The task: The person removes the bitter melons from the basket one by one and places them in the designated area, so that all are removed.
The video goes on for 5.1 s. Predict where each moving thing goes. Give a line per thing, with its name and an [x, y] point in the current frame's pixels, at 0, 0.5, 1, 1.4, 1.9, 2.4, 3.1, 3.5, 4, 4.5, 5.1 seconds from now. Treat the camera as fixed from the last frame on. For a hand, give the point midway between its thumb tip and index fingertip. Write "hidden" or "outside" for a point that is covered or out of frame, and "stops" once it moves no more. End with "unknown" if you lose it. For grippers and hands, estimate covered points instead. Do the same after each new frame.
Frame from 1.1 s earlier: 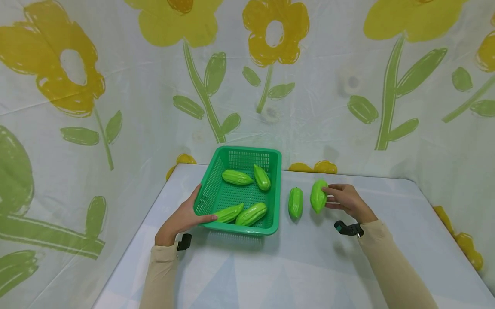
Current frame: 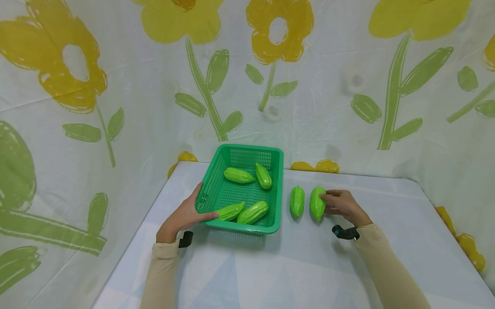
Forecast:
right hand: [322, 195] [321, 196] [320, 197] [320, 197] [321, 197] [322, 197] [325, 193] [325, 186] [318, 176] [304, 168] [278, 163]

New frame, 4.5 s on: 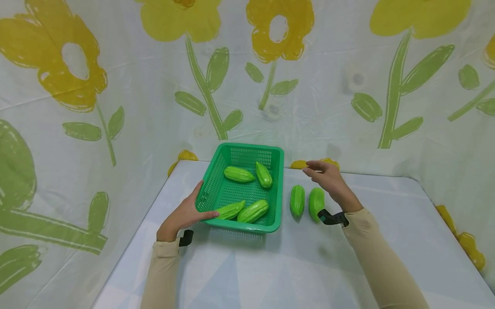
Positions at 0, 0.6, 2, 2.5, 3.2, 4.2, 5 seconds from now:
right hand: [304, 166] [278, 162] [235, 183] [231, 193] [228, 207] [228, 211] [229, 202]

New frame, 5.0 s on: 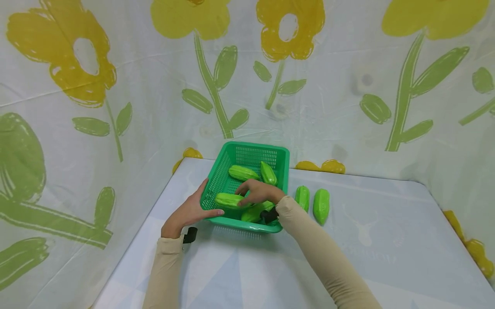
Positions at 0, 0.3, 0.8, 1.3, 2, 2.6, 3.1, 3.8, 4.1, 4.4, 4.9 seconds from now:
green bitter melon: [231, 201] [234, 199] [238, 196] [242, 194] [248, 188] [259, 183] [276, 178] [297, 178] [306, 178] [313, 179] [324, 184]
right hand: [234, 201] [236, 199] [240, 197] [245, 194] [249, 189] [261, 184] [279, 179] [301, 179] [310, 180] [317, 181] [327, 184]

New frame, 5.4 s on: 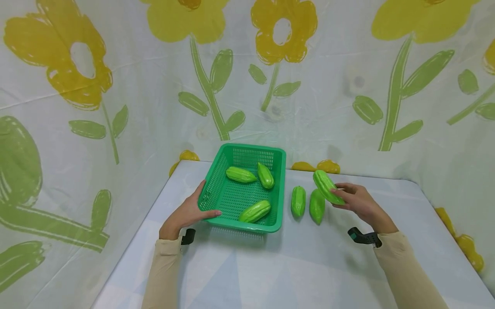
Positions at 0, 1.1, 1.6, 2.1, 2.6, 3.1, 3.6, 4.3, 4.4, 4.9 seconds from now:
green bitter melon: [327, 187] [342, 202] [342, 206] [340, 208] [340, 208] [339, 209] [339, 209] [335, 209] stops
right hand: [331, 187] [348, 203] [347, 208] [346, 209] [345, 210] [345, 211] [345, 211] [348, 208] [349, 207] [352, 198]

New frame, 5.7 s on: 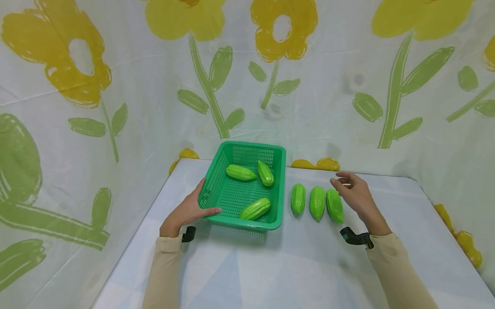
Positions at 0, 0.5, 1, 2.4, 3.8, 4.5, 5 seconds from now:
green bitter melon: [256, 209] [256, 209] [256, 209] [256, 209] [253, 211] [250, 204] [249, 201]
right hand: [332, 176] [312, 167] [283, 166] [246, 188] [246, 212] [242, 202] [242, 198]

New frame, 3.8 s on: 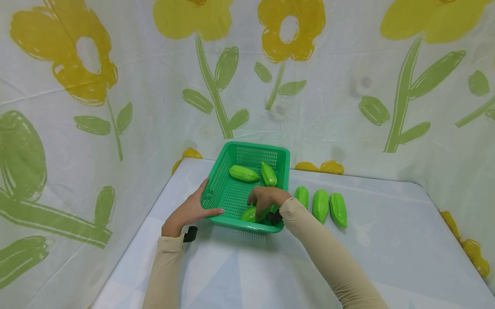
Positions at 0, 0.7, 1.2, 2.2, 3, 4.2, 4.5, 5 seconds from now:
green bitter melon: [255, 213] [252, 206] [251, 203] [251, 199] [256, 195] [275, 192] [283, 191] [297, 193]
right hand: [249, 214] [245, 204] [245, 200] [246, 193] [251, 189] [271, 185] [280, 183] [295, 183]

